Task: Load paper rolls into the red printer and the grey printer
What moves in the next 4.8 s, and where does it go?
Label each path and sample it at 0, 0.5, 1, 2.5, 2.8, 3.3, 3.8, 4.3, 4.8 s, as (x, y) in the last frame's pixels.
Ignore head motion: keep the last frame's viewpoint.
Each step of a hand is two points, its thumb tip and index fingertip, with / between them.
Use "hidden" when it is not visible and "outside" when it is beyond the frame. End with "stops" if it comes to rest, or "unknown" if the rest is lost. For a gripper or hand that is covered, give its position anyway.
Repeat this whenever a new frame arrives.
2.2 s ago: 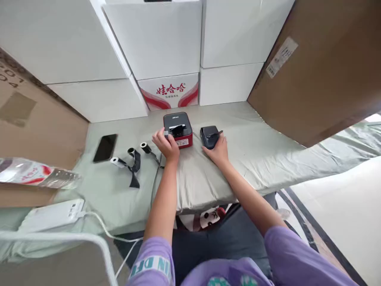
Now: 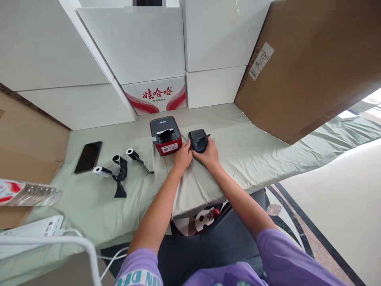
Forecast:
left hand: (189, 150)/(190, 139) (188, 147)/(192, 141) (188, 148)/(191, 139) (188, 137)/(196, 140) (187, 137)/(195, 138) (188, 137)/(196, 137) (191, 137)/(197, 143) (193, 147)/(195, 142) (193, 148)/(195, 142)

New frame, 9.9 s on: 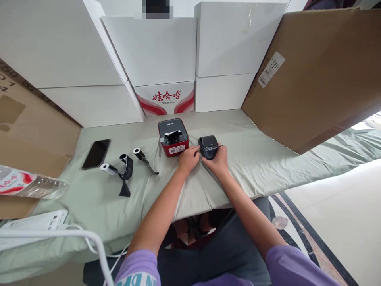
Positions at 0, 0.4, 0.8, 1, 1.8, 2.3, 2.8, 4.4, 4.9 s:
left hand: (196, 152)/(201, 146) (196, 152)/(201, 146) (196, 152)/(201, 146) (196, 152)/(200, 145) (197, 151)/(201, 144) (198, 151)/(202, 143) (200, 150)/(201, 143) (204, 146)/(209, 142) (204, 146)/(209, 144)

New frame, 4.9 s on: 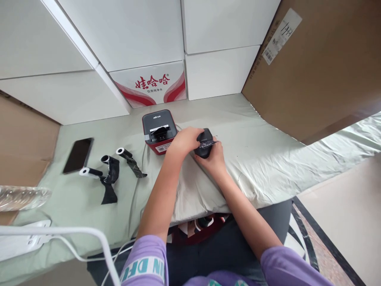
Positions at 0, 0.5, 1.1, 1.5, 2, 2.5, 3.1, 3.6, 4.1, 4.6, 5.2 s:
left hand: (197, 142)/(203, 139) (196, 142)/(201, 140) (195, 140)/(202, 132) (195, 144)/(192, 132) (200, 146)/(194, 135) (211, 159)/(194, 132) (210, 152)/(193, 135) (210, 152)/(194, 134) (192, 148)/(195, 140) (191, 146)/(194, 144) (191, 147)/(194, 140)
right hand: (197, 155)/(207, 139) (197, 155)/(206, 140) (197, 155)/(209, 137) (217, 144)/(213, 137) (214, 139)/(211, 135) (211, 134)/(205, 127) (211, 138)/(209, 126) (210, 138)/(211, 128) (212, 134)/(212, 128) (214, 128)/(214, 125) (215, 128)/(216, 126)

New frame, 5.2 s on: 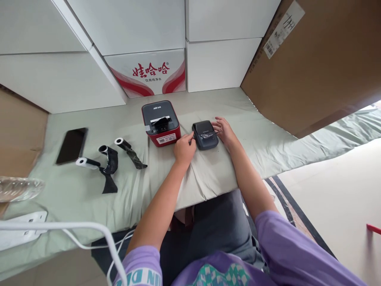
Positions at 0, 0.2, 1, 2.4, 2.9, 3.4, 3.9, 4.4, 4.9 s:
left hand: (191, 139)/(194, 132) (192, 142)/(196, 135) (192, 141)/(195, 134) (192, 141)/(195, 133) (192, 140)/(194, 133) (193, 142)/(195, 132) (192, 140)/(193, 135) (189, 127)/(198, 139) (187, 127)/(197, 134)
right hand: (216, 120)/(216, 118) (215, 120)/(215, 117) (213, 138)/(209, 133) (208, 132)/(206, 129) (208, 132)/(205, 128) (205, 139)/(207, 117) (195, 142)/(214, 117) (193, 141)/(208, 119) (193, 141)/(209, 120)

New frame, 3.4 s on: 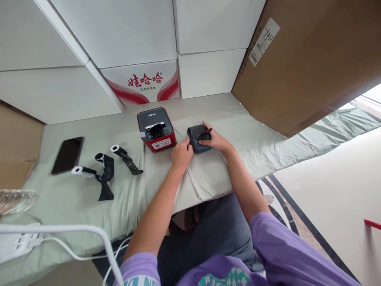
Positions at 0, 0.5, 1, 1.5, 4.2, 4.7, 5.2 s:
left hand: (188, 146)/(190, 137) (187, 144)/(188, 139) (183, 131)/(193, 143) (181, 132)/(191, 138) unknown
right hand: (199, 143)/(201, 122) (190, 146)/(207, 121) (188, 145)/(202, 123) (188, 145)/(202, 124) (192, 140)/(182, 134) (204, 129)/(198, 128) (204, 138)/(201, 131)

